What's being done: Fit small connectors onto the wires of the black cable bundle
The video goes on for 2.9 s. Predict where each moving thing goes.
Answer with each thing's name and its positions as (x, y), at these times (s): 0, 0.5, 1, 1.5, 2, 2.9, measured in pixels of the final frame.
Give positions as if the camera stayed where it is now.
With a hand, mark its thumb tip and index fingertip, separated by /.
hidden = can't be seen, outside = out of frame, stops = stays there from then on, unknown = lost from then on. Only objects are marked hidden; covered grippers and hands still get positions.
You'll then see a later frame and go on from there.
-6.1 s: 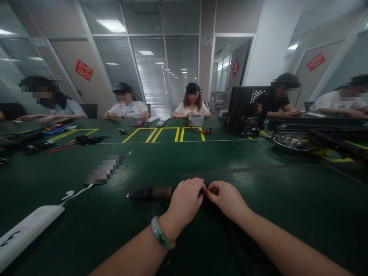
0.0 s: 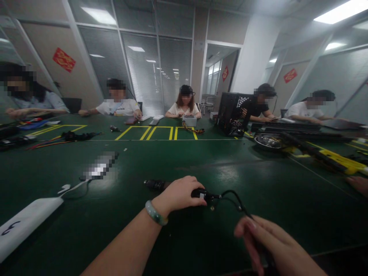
black cylindrical strut with cable bundle: (184, 192) (169, 187) (162, 183) stops
left hand: (207, 204)/(205, 190) (195, 191)/(192, 178) (195, 183)/(197, 175) (195, 184)/(197, 181) (197, 184)/(197, 182) (196, 185)/(197, 184)

